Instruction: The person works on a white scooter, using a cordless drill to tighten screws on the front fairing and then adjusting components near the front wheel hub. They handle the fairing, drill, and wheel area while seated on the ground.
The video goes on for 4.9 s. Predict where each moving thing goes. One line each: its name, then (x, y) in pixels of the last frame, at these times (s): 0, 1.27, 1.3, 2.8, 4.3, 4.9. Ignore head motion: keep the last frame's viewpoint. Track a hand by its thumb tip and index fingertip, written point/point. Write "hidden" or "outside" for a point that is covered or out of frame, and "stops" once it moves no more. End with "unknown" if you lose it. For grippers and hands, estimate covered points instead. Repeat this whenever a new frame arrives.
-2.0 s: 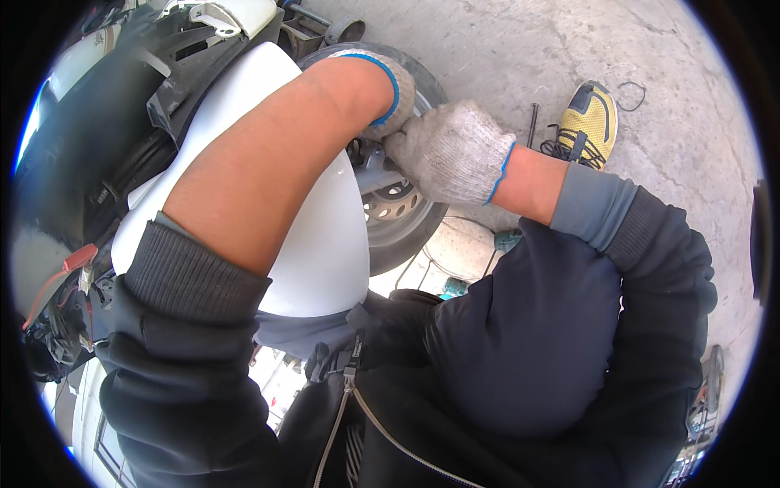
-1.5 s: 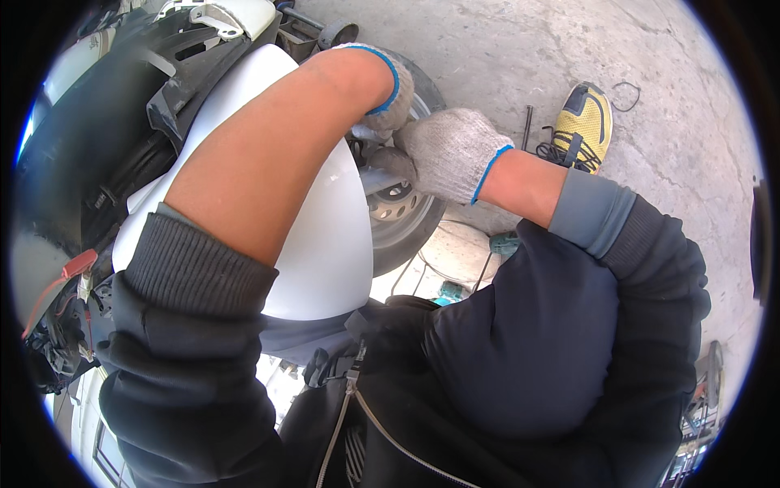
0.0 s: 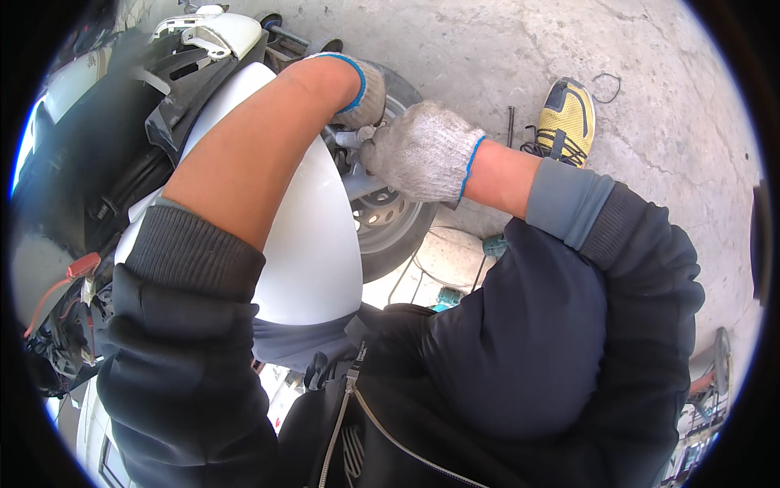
left hand: (345, 116)/(354, 123) (334, 122)/(329, 122) (334, 123)/(329, 121) (183, 366)/(174, 348) (444, 340)/(450, 335) (313, 313)/(322, 270)
right hand: (393, 161)/(386, 155) (384, 169)/(374, 158) (385, 169)/(375, 158) (643, 309)/(650, 298) unknown

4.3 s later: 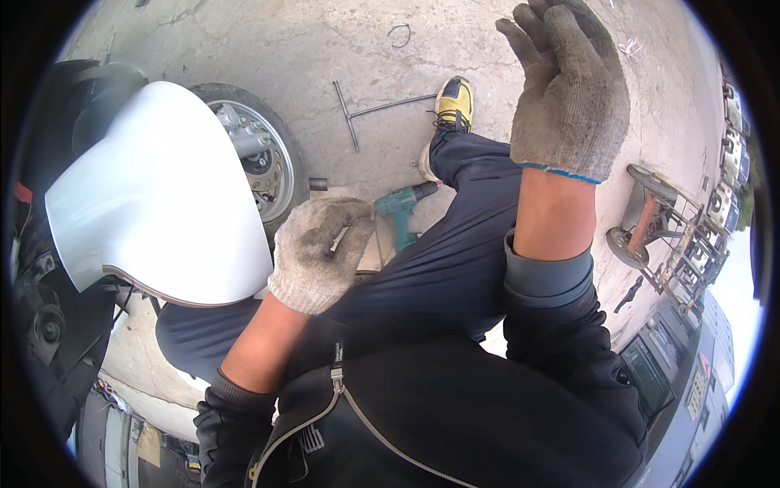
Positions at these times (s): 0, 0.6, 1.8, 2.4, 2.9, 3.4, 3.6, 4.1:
left hand: (359, 227)/(360, 214) (218, 161)/(220, 146) unknown
right hand: (545, 12)/outside (397, 79)/(392, 59) (667, 299)/(656, 297) (627, 270)/(609, 269) (701, 231)/(693, 229) (682, 211)/(674, 211) (670, 198)/(663, 198) (703, 207)/(698, 205)

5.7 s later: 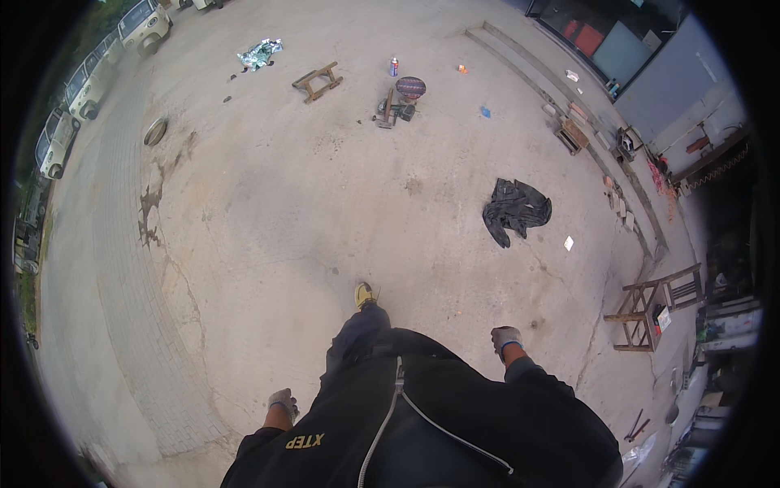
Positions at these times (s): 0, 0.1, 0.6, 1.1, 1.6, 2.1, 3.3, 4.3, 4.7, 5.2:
wooden-handled sledgehammer: (388, 107) (388, 107) (388, 107) (388, 107) (388, 107) (388, 107) (364, 107) (366, 124) (369, 121) (372, 117)
dark metal socket adapter: hidden hidden hidden hidden hidden hidden (370, 127) (389, 128) (425, 123) hidden
left hand: (289, 389)/(291, 391) (279, 327)/(283, 331) (285, 175)/(286, 177) (251, 190)/(251, 197) (282, 122)/(276, 128) (271, 146)/(267, 154) (352, 130)/(345, 134) (364, 137)/(362, 136) (365, 134)/(362, 131) (365, 138)/(367, 127)
right hand: (493, 330)/(491, 333) (491, 342)/(487, 347) (473, 225)/(472, 232) (420, 107)/(422, 112) (398, 125)/(401, 129) (394, 130)/(401, 135) (370, 126)/(372, 128) (393, 130)/(393, 134) (427, 125)/(427, 125) (421, 124)/(422, 126)

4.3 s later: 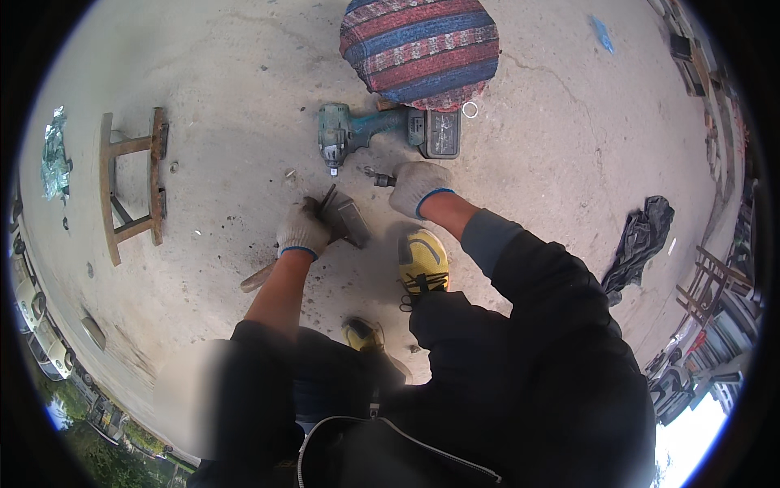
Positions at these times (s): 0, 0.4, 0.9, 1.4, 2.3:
wooden-handled sledgehammer: (322, 232) (325, 235) (332, 237) (324, 222) (223, 297)
dark metal socket adapter: (381, 178) (483, 114) hidden hidden (400, 95)
black-handled pliers: (324, 201) (313, 205) (314, 206) (316, 208) (213, 250)
thin metal rod tool: hidden hidden hidden (340, 244) (188, 308)
left hand: (330, 222)/(317, 207) (329, 229)/(313, 212) (340, 250)/(322, 207) (318, 233)/(305, 203) (223, 290)/(220, 253)
right hand: (405, 193)/(403, 186) (497, 128)/(489, 116) (460, 102)/(460, 97) (469, 118)/(470, 110) (408, 107)/(407, 94)

